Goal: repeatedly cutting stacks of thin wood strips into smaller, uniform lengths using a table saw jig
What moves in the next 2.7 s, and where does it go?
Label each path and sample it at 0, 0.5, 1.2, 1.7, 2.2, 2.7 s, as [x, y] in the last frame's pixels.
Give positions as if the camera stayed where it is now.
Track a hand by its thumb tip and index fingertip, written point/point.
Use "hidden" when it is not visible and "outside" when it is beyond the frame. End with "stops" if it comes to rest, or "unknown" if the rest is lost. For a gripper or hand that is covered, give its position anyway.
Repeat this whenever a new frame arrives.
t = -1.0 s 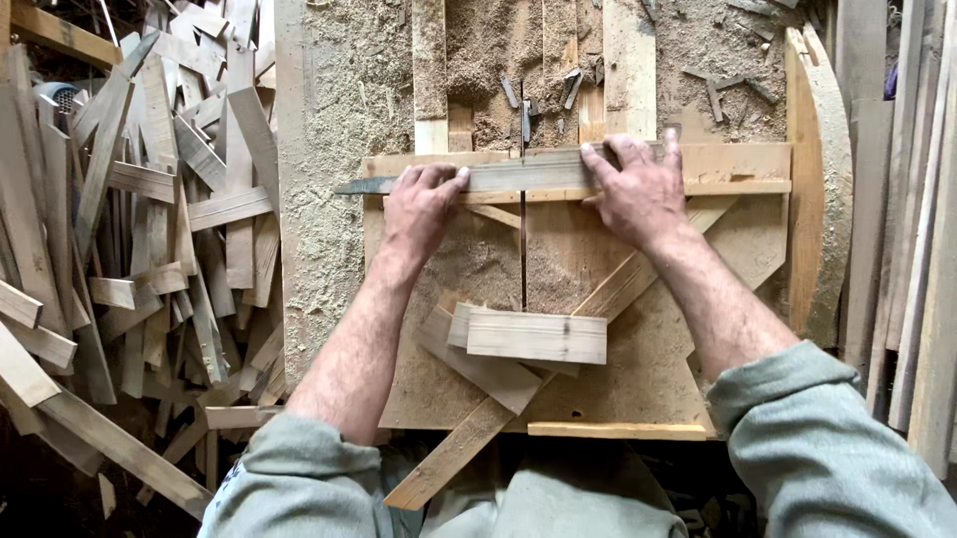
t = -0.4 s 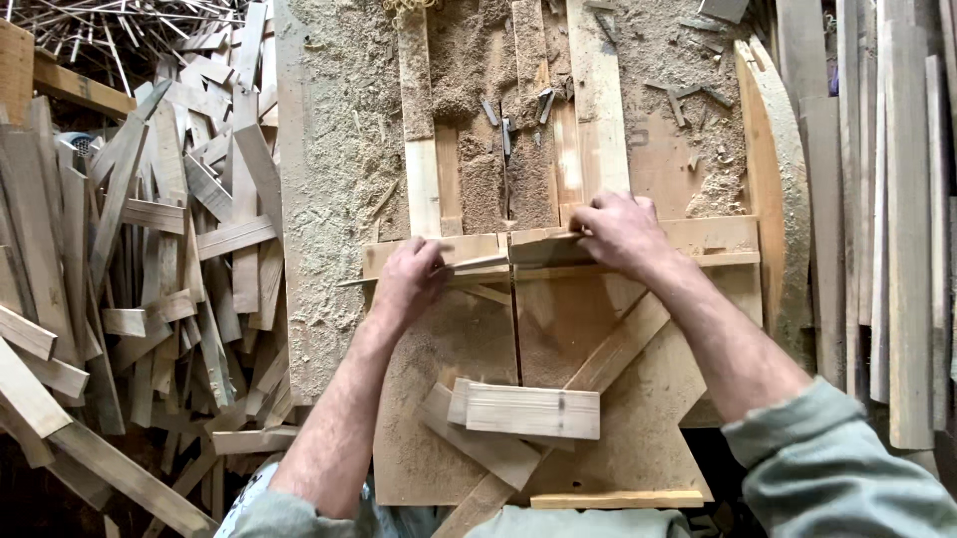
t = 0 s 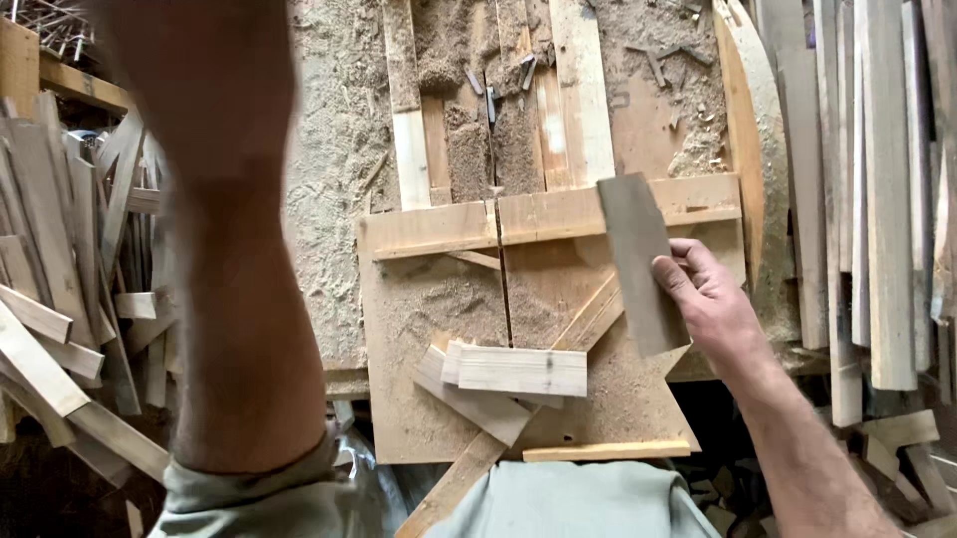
short flat wood piece: [641, 265] [497, 364] [746, 531] hidden hidden hidden
stack of short wood slats: [501, 380] [470, 396] [415, 501] outside hidden hidden
long thin wood strip: [840, 224] [840, 224] [840, 224] [840, 224] [840, 224] [794, 230]
left hand: [359, 43]/[353, 32] [452, 412]/[449, 411] [395, 523]/[397, 493] outside [357, 476]/[368, 480] [401, 441]/[407, 421]
right hand: [642, 275]/[633, 264] [514, 370]/[522, 358] outside/[758, 523] [759, 532]/[752, 523] [834, 451]/[834, 447] [790, 433]/[769, 414]

